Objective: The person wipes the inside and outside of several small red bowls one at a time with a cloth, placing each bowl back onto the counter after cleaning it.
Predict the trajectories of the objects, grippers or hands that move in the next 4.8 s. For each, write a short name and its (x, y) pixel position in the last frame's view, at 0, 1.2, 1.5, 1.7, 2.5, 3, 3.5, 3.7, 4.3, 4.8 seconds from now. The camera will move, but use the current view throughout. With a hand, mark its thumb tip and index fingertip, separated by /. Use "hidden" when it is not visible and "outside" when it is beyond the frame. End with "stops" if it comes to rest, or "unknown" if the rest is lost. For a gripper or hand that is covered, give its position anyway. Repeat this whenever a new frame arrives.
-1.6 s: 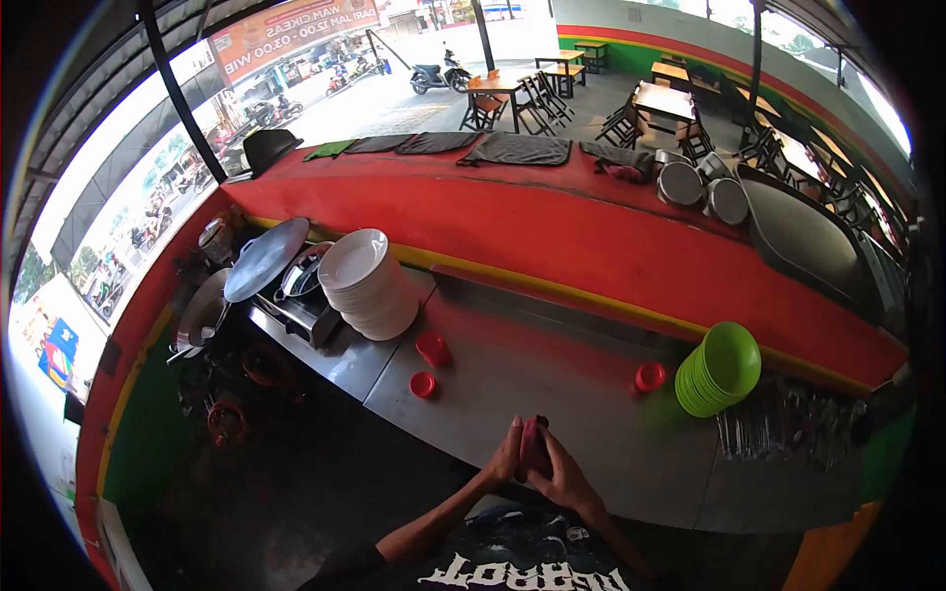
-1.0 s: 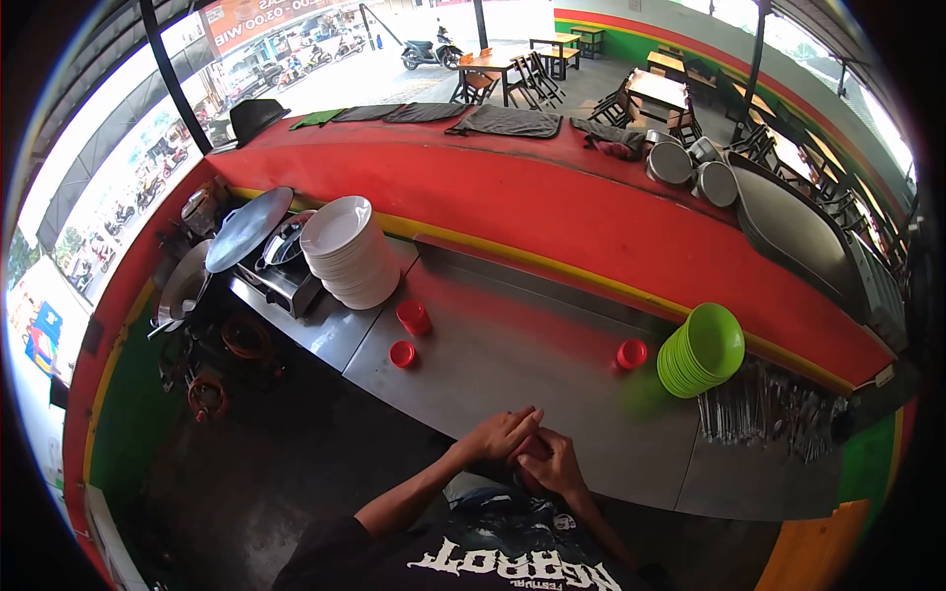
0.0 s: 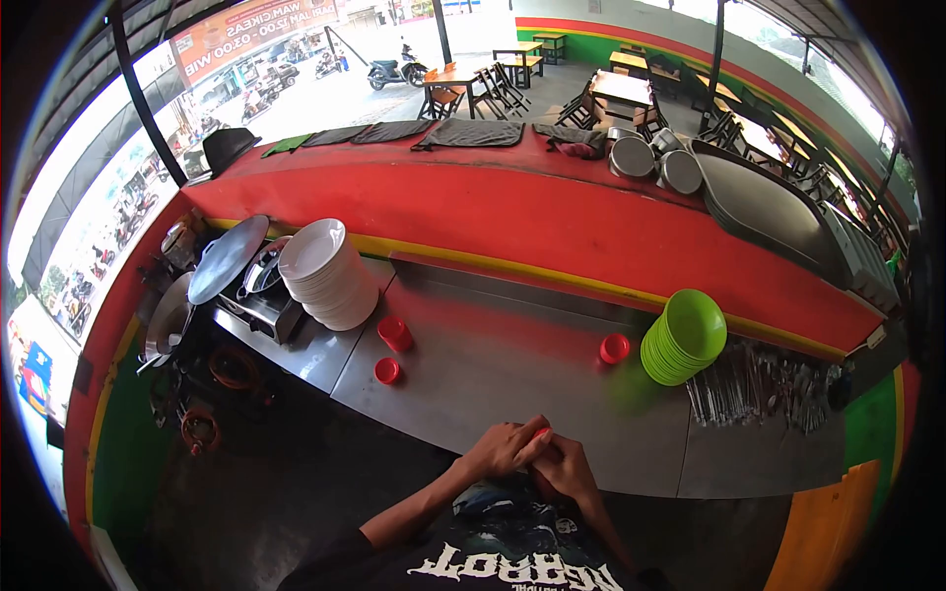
pink and black cloth: (541, 464) (548, 435) (550, 451) (556, 433) (551, 461) (550, 463) (553, 460) (551, 470) (566, 459) (519, 446)
small red bowl: (541, 436) (535, 424) (528, 448) (537, 424) (535, 446) (537, 444) (541, 440) (540, 455) (562, 437) (522, 428)
left hand: (545, 434)/(542, 430) (518, 405)/(531, 429) (539, 416)/(542, 434) (525, 399)/(540, 418) (536, 416)/(543, 438) (531, 413)/(542, 440) (534, 412)/(545, 435) (547, 422)/(549, 444) (565, 409)/(560, 435) (540, 400)/(533, 426)
right hand: (532, 452)/(534, 440) (542, 438)/(546, 418) (547, 429)/(542, 423) (563, 418)/(558, 407) (559, 431)/(550, 425) (559, 432)/(553, 424) (565, 431)/(558, 424) (561, 437)/(556, 433) (589, 428)/(581, 424) (553, 422)/(545, 418)

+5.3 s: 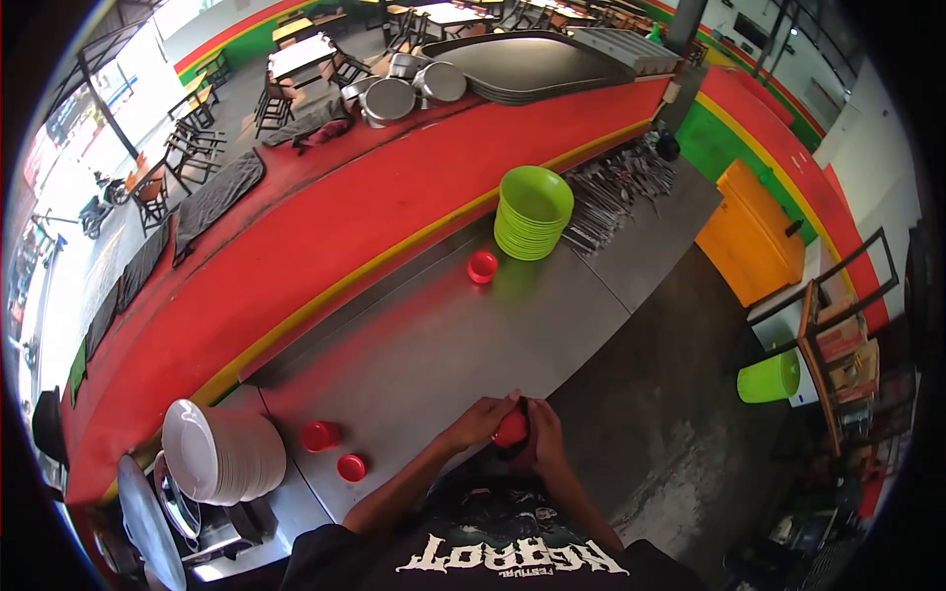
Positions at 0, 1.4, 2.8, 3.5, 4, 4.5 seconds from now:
pink and black cloth: (522, 445) (521, 444) (513, 278) (510, 288) (489, 305) (414, 386)
small red bowl: (510, 428) (502, 402) (486, 260) stops
left hand: (514, 393)/(515, 422) (502, 425)/(502, 389) (476, 259)/(471, 256) (462, 263)/(464, 274) (417, 320)/(426, 323) (340, 412)/(356, 400)
right hand: (531, 404)/(522, 403) (519, 409)/(509, 410) (502, 254)/(505, 255) (508, 263)/(506, 274) (484, 292)/(487, 289) (408, 384)/(409, 367)

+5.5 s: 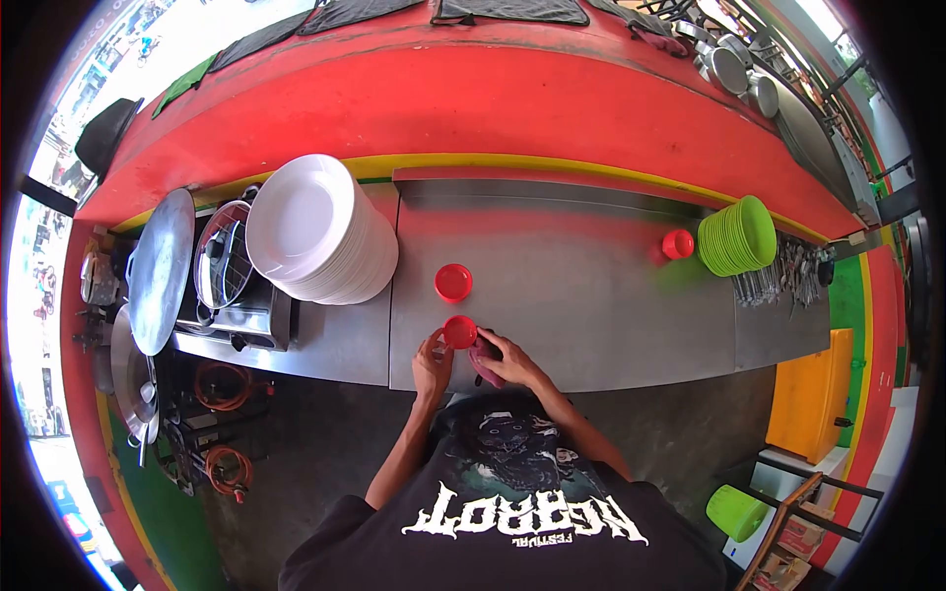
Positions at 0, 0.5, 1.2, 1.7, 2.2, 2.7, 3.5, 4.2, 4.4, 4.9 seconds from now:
pink and black cloth: (486, 363) (484, 365) (495, 365) (534, 383) (561, 362) (533, 377) (618, 367) (561, 386) (561, 381) (601, 354)
small red bowl: (460, 331) (458, 333) (480, 339) (525, 348) (535, 332) (522, 353) (555, 338) (547, 334) (551, 341) (560, 360)
left hand: (451, 346)/(442, 329) (456, 349)/(443, 330) (474, 346)/(467, 334) (525, 378)/(533, 337) (542, 340)/(544, 331) (530, 332)/(532, 333) (547, 337)/(566, 343) (547, 357)/(557, 325) (553, 360)/(559, 336) (568, 370)/(555, 356)
right hand: (481, 362)/(481, 328) (476, 354)/(480, 333) (487, 342)/(489, 340) (526, 354)/(516, 358) (577, 341)/(564, 332) (531, 367)/(534, 344) (649, 342)/(623, 332) (561, 373)/(565, 353) (572, 360)/(563, 349) (622, 337)/(601, 332)

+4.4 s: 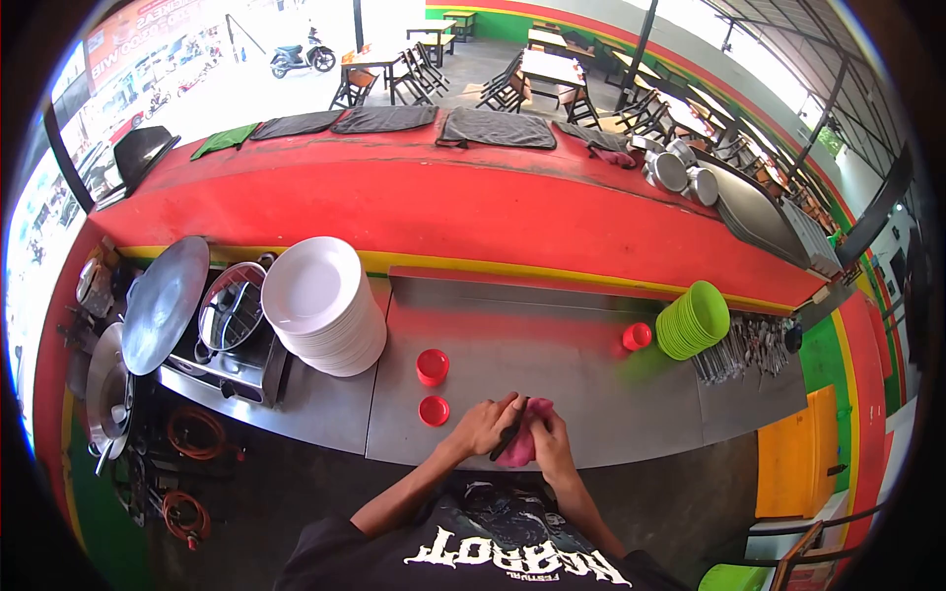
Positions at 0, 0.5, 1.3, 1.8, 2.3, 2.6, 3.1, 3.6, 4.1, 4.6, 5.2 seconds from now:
pink and black cloth: (522, 433) (557, 411) (528, 429) (544, 438) (542, 450) (558, 432) (557, 438) (546, 443) (547, 448) (549, 441) (550, 420)
small red bowl: (514, 406) (520, 418) (513, 423) (529, 419) (519, 451) (536, 417) (537, 431) (520, 442) (521, 449) (525, 437) (527, 407)
left hand: (515, 416)/(520, 398) (526, 418)/(517, 413) (516, 408)/(530, 400) (538, 410)/(538, 417) (540, 417)/(527, 426) (521, 389)/(538, 408) (537, 401)/(543, 423) (532, 409)/(539, 427) (531, 415)/(533, 441) (535, 401)/(538, 429) (516, 401)/(522, 407)
right hand: (531, 414)/(523, 407) (574, 396)/(556, 391) (515, 458)/(533, 410) (531, 449)/(547, 421) (539, 437)/(533, 422) (557, 424)/(559, 404) (561, 422)/(558, 409) (545, 431)/(538, 416) (544, 434)/(538, 419) (553, 431)/(541, 414) (538, 421)/(555, 395)

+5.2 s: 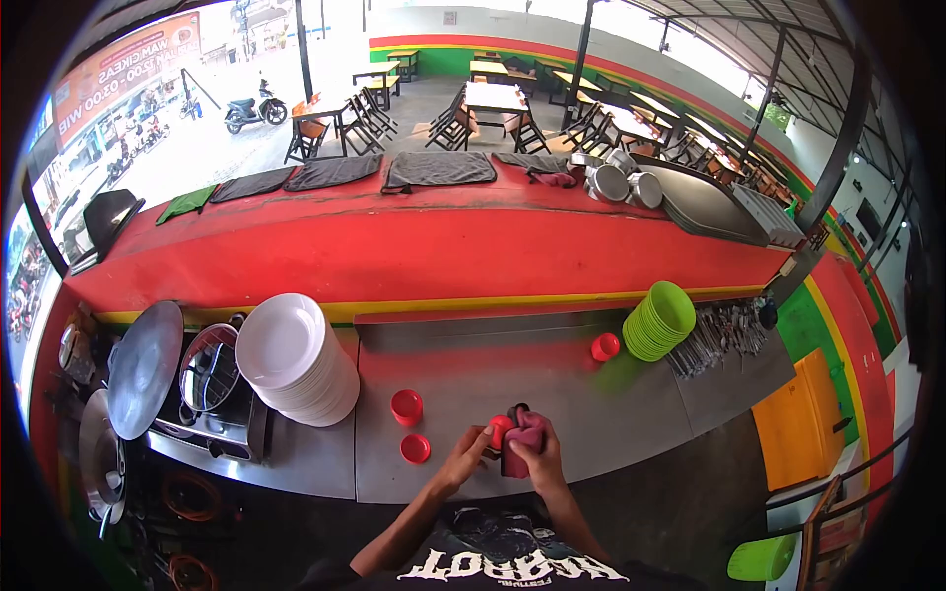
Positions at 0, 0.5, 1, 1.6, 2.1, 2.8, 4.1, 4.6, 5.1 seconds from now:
pink and black cloth: (523, 440) (510, 435) (569, 451) (636, 389) (631, 365) (627, 367) (622, 379) (617, 395) (543, 433)
small red bowl: (500, 431) (478, 428) (545, 423) (614, 374) (612, 342) stops
left hand: (486, 427)/(495, 432) (483, 425)/(492, 421) (542, 415)/(545, 411) (614, 366)/(608, 362) (613, 341)/(606, 338) (612, 333)/(603, 327) (613, 342)/(600, 341) (580, 372)/(568, 375) (480, 417)/(478, 419)
right hand: (511, 443)/(524, 416) (502, 436)/(514, 410) (567, 436)/(569, 427) (633, 379)/(632, 373) (626, 358)/(628, 345) (623, 357)/(627, 344) (620, 360)/(617, 359) (619, 390)/(620, 384) (540, 427)/(544, 418)

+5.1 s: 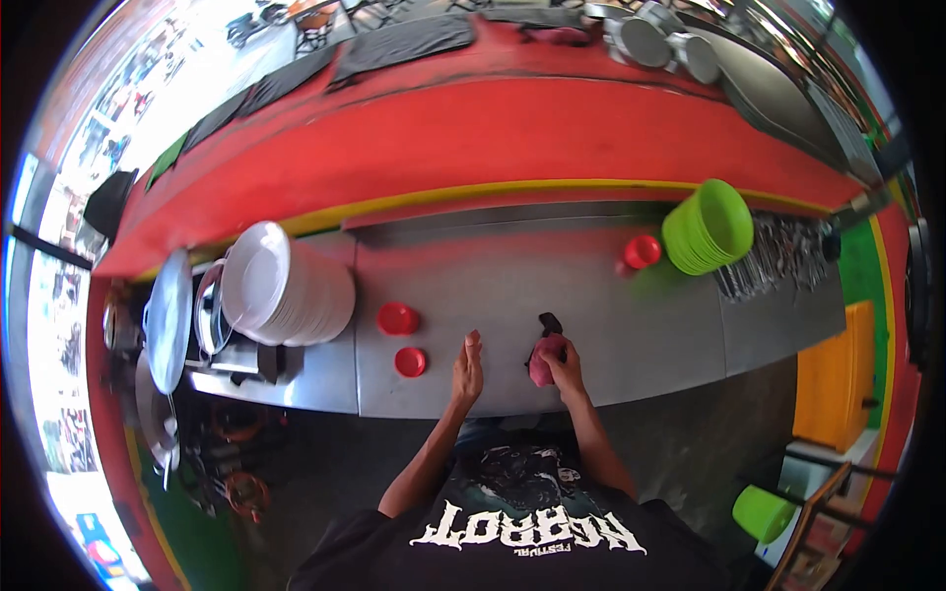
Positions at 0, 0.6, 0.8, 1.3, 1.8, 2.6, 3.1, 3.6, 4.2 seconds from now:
pink and black cloth: (545, 356) (441, 390) (427, 390) (433, 392) (486, 412) (523, 419) (526, 393) (512, 414) (519, 404)
small red bowl: (411, 361) (411, 361) (409, 362) (420, 367) (484, 389) (520, 397) hidden hidden (505, 399)
left hand: (466, 339)/(472, 333) (381, 381)/(393, 373) (383, 368)/(394, 359) (398, 383)/(396, 371) (480, 408)/(477, 375) (527, 390)/(530, 394) (504, 365)/(532, 373) (507, 382)/(525, 383) (512, 381)/(518, 382)
right hand: (541, 351)/(550, 336) (428, 388)/(437, 360) (411, 390)/(423, 359) (423, 379)/(428, 368) (482, 395)/(486, 379) (538, 402)/(540, 391) (504, 422)/(541, 393) (511, 414)/(531, 390) (507, 409)/(540, 392)

